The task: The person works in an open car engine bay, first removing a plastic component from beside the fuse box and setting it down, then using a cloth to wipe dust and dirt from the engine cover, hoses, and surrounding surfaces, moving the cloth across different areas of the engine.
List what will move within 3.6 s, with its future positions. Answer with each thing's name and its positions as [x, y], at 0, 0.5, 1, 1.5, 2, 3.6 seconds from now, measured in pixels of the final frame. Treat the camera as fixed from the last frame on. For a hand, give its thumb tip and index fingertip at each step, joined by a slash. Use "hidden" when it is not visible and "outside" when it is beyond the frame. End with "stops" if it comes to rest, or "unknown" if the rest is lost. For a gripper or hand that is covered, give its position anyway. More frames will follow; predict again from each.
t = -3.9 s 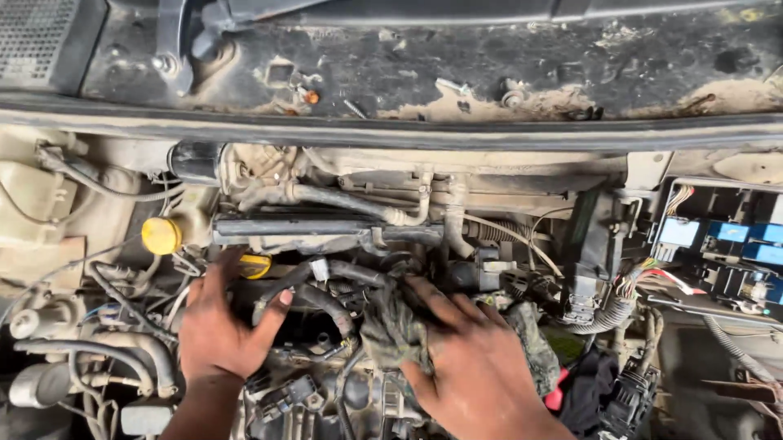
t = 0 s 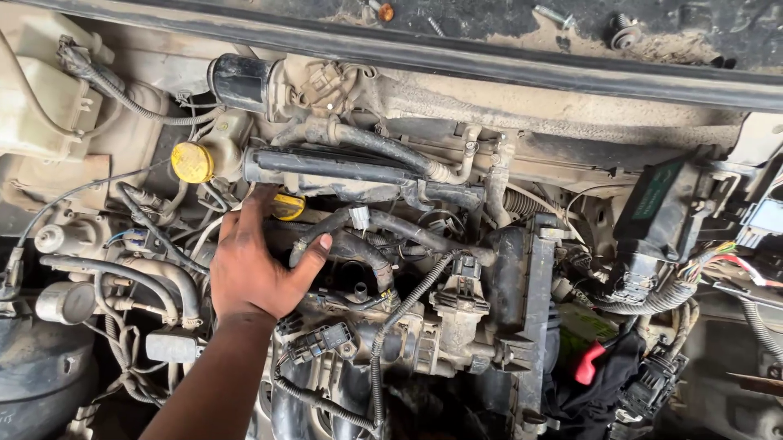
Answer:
dirty grey-green cloth: hidden hidden outside outside outside [432, 417]
left hand: [330, 240]/[270, 187] [332, 242]/[275, 189] [331, 242]/[280, 198] [335, 242]/[285, 206] [331, 239]/[277, 199] [330, 241]/[270, 191]

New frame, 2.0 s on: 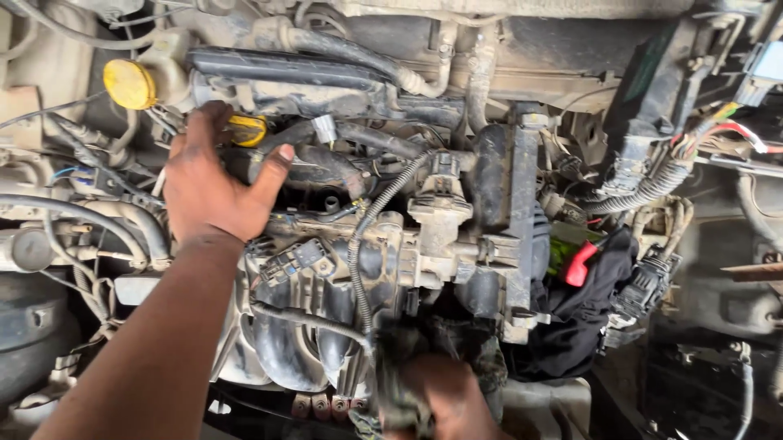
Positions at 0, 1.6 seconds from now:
dirty grey-green cloth: [428, 373] [418, 338]
right hand: [397, 408]/[390, 390] [373, 416]/[369, 383]

